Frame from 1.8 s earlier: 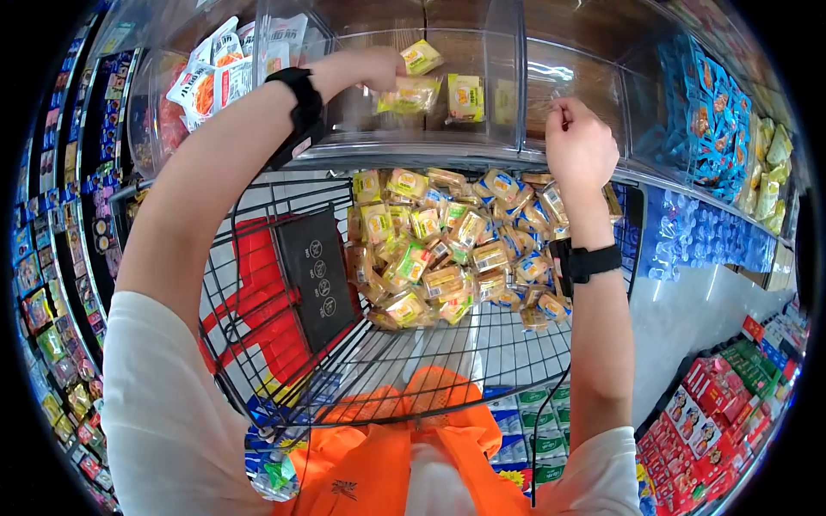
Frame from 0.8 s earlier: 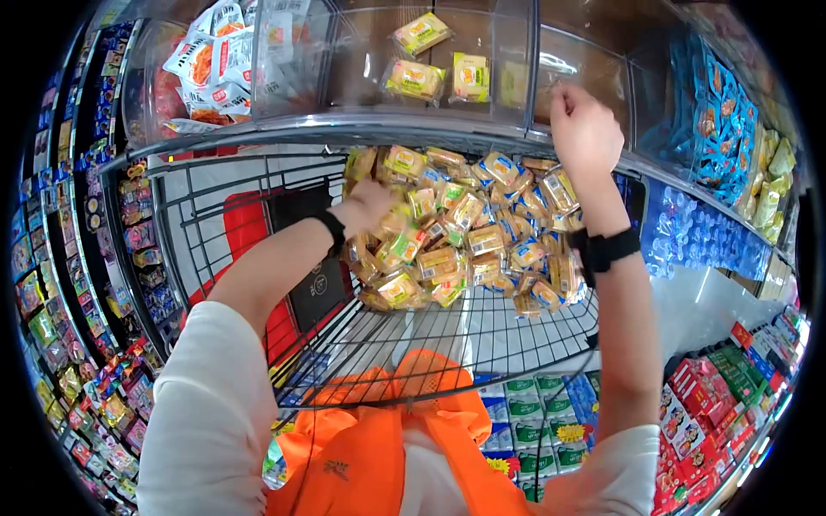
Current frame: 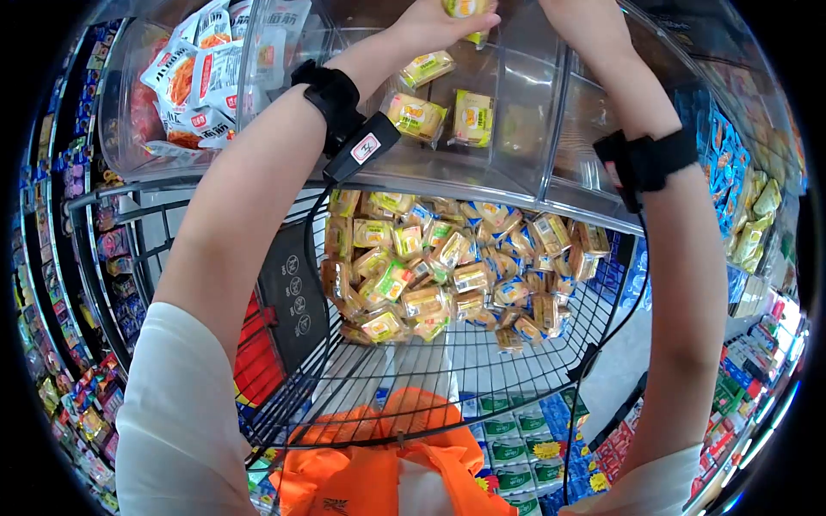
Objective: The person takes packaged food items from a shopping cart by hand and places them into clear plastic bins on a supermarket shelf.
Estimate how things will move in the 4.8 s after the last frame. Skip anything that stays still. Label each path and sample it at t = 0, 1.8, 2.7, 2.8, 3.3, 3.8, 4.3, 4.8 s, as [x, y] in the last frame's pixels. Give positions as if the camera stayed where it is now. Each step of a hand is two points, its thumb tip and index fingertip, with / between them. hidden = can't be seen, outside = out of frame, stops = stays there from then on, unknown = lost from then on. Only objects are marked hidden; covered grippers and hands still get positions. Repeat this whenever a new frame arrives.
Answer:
yellow-label cake packet: [467, 10] [430, 82] stops
yellow-label cake packet: [408, 241] [408, 241] [411, 235] [412, 234] [414, 229] [399, 219] [416, 241] [430, 279]
green-label cake packet: [388, 284] [388, 284] [450, 265] [446, 264] [459, 246] [528, 299] [575, 148] hidden

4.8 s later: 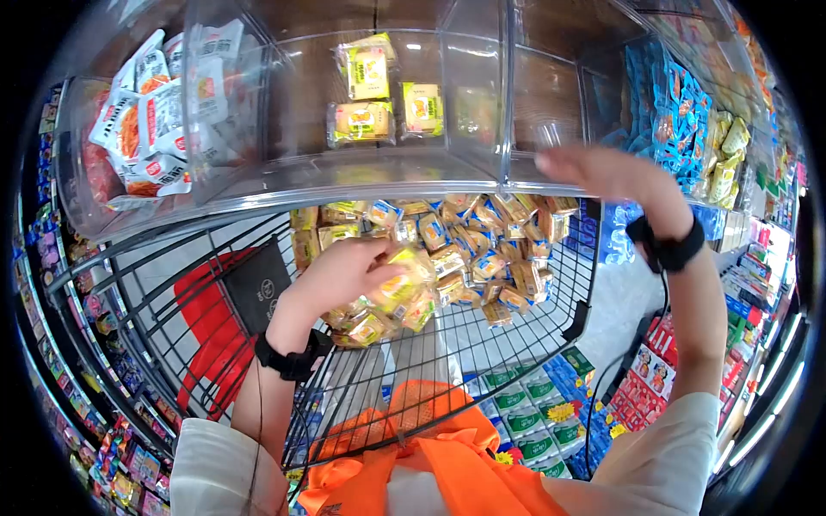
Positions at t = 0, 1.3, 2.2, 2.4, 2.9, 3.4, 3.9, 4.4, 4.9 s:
yellow-label cake packet: [403, 277] [375, 86] stops
green-label cake packet: [367, 291] [367, 291] [496, 291] [615, 60] [578, 66] [547, 72] [520, 79] stops
yellow-label cake packet: hidden hidden hidden hidden hidden [385, 217] [448, 264] [402, 43] [414, 37]
left hand: [395, 271]/[385, 255] [380, 273]/[371, 258] [435, 235]/[445, 242] [393, 216]/[385, 198] [359, 221]/[342, 199] [389, 234]/[364, 202] [418, 281]/[447, 215] [403, 48]/[400, 16] [386, 285]/[375, 272]
right hand: [542, 164]/[541, 147] [539, 184]/[542, 146] [503, 307]/[509, 242] [617, 92]/[613, 57] [500, 85]/[495, 57] [534, 203]/[523, 187] [480, 265]/[476, 240] [557, 213]/[559, 188] [457, 278]/[448, 259]

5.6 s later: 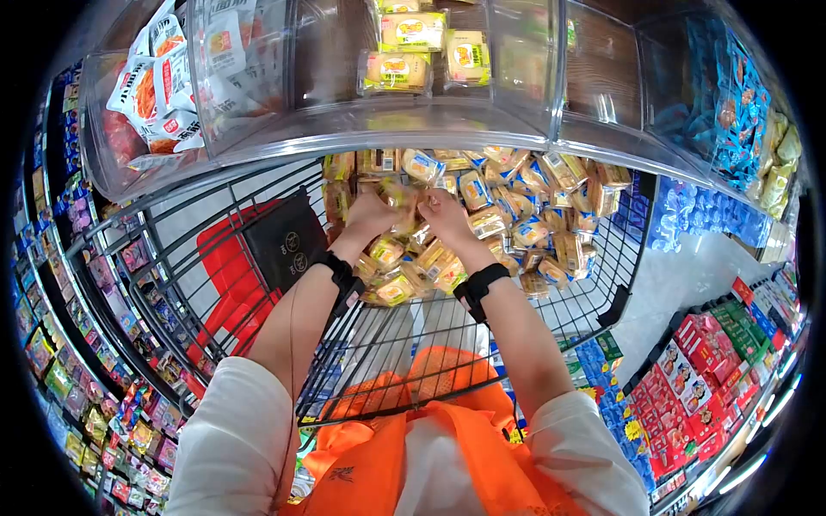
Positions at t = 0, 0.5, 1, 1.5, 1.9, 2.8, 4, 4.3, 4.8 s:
yellow-label cake packet: hidden [457, 180] [409, 61] [343, 38] stops
yellow-label cake packet: [399, 206] [404, 179] [412, 192] [442, 213] [428, 198] outside [330, 6] stops
left hand: [408, 209]/[378, 184] [404, 180]/[405, 174] [405, 192]/[403, 190] [434, 221]/[426, 212] [411, 202]/[413, 191] outside [360, 163]/[360, 154] [349, 140]/[348, 135] [355, 159]/[355, 154]
right hand: [420, 203]/[427, 191] [456, 188]/[456, 184] [418, 101]/[428, 60] [345, 14]/[364, 10] [422, 133]/[446, 130] [471, 124]/[463, 118] [350, 255]/[355, 261] [356, 249]/[353, 259] [381, 229]/[377, 245]

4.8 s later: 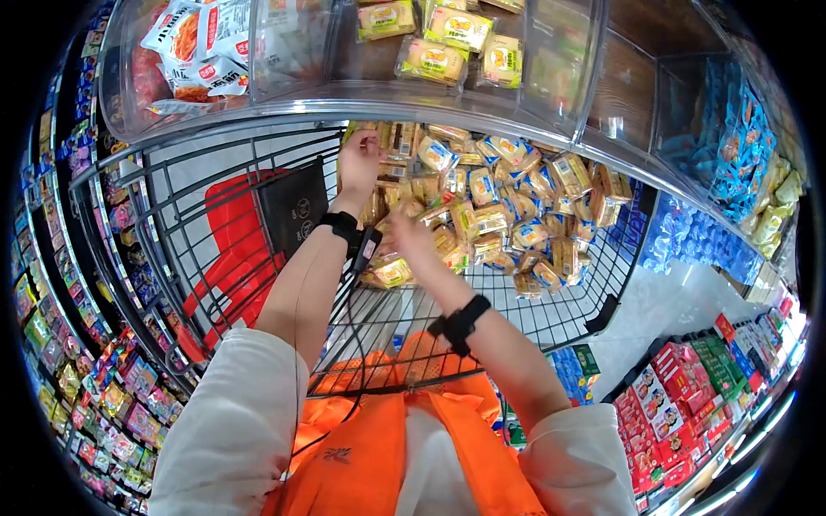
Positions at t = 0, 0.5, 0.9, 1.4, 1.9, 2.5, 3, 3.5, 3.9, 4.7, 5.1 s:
green-label cake packet: hidden hidden hidden hidden [420, 165] [682, 137] [623, 87] stops
blue-label cake packet: [435, 154] [435, 154] [435, 154] [435, 154] [435, 154] [435, 154] [435, 158] [434, 164] [434, 170] [457, 183] [538, 215]
left hand: [377, 138]/[378, 134] [485, 248]/[491, 258] [488, 246]/[484, 251] [418, 147]/[407, 121] [398, 152]/[420, 156] [415, 145]/[418, 145] [420, 158]/[428, 143] [415, 165]/[412, 152] [423, 185]/[427, 178] [453, 198]/[446, 179] [424, 197]/[422, 186]
right hand: [395, 207]/[388, 223] [506, 148]/[488, 146] [477, 147]/[469, 151] [473, 180]/[469, 181] [469, 156]/[459, 160] [694, 165]/[691, 152] [635, 81]/[633, 70] [644, 44]/[638, 34] [487, 178]/[489, 171] [466, 189]/[473, 181] [550, 220]/[555, 206]

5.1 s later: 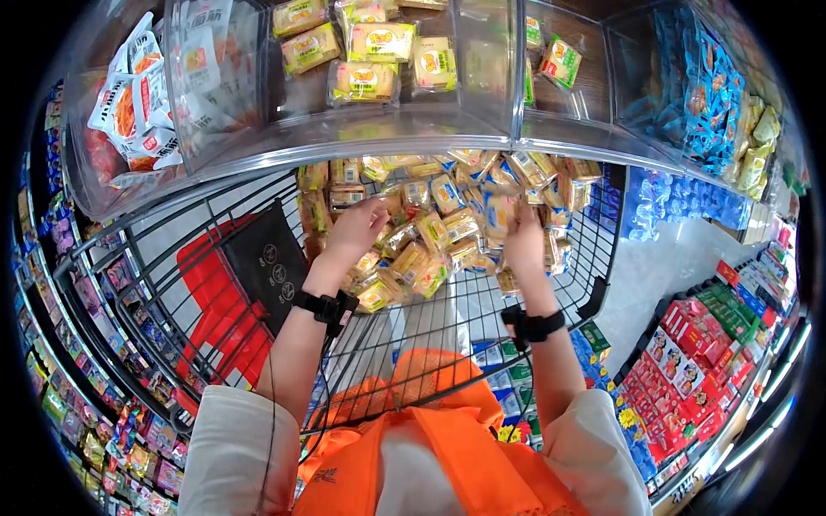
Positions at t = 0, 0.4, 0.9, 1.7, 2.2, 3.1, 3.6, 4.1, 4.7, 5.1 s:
green-label cake packet: hidden hidden [412, 230] [407, 211] [410, 203] [566, 47] [536, 66] stops
yellow-label cake packet: hidden hidden hidden hidden hidden [421, 192] [421, 192] [421, 192] [435, 210] [499, 229]
left hand: [384, 219]/[380, 207] [407, 249]/[397, 226] [403, 244]/[396, 227] [381, 217]/[387, 205] [405, 209]/[401, 189] [378, 204]/[376, 192] [346, 209]/[332, 181] [414, 199]/[381, 173] [426, 219]/[428, 220] [426, 204]/[422, 189]
right hand: [515, 217]/[519, 201] [574, 232]/[592, 210] [427, 262]/[433, 229] [430, 204]/[428, 202] [430, 218]/[435, 209] [576, 37]/[580, 36] [565, 3]/[580, 13] [458, 222]/[460, 228] [465, 218]/[467, 213] [497, 239]/[492, 206]

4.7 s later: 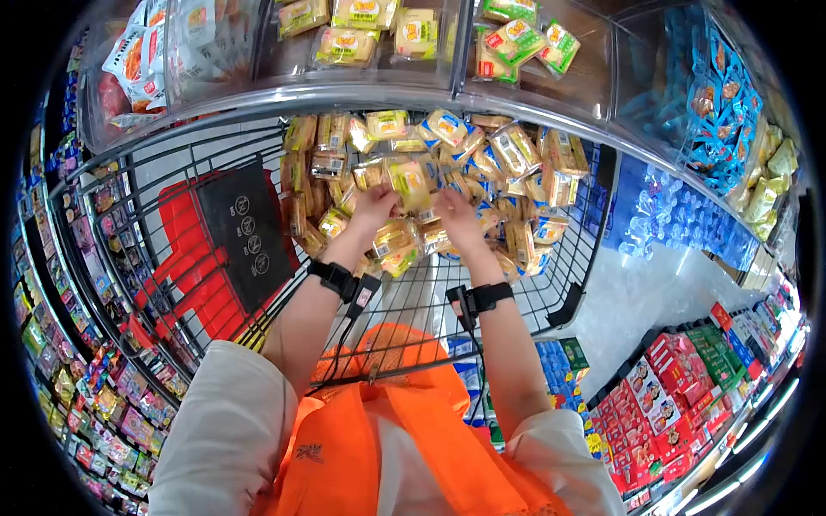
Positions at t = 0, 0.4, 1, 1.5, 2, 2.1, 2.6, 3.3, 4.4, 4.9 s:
yellow-label cake packet: [410, 184] [437, 190] [351, 44] [360, 50] stops
green-label cake packet: [398, 199] [398, 199] [384, 205] [370, 183] [433, 208] [558, 98] [582, 92] [584, 77] stops
yellow-label cake packet: hidden hidden [301, 133] [301, 133] [301, 133] [301, 133] [301, 133] [306, 137] [372, 182] outside
left hand: [398, 191]/[401, 193] [400, 177]/[400, 162] [374, 203]/[379, 186] [350, 187]/[360, 173] [344, 149]/[367, 167] [346, 135]/[361, 143] [312, 166]/[293, 137] [297, 148]/[295, 145] [355, 186]/[347, 167] outside
right hand: [437, 196]/[442, 192] [424, 194]/[429, 163] outside [386, 156]/[392, 145] [469, 124]/[466, 124] [598, 53]/[584, 42] [592, 74]/[589, 66] [429, 146]/[414, 134] [386, 167]/[383, 163] [430, 146]/[384, 150]

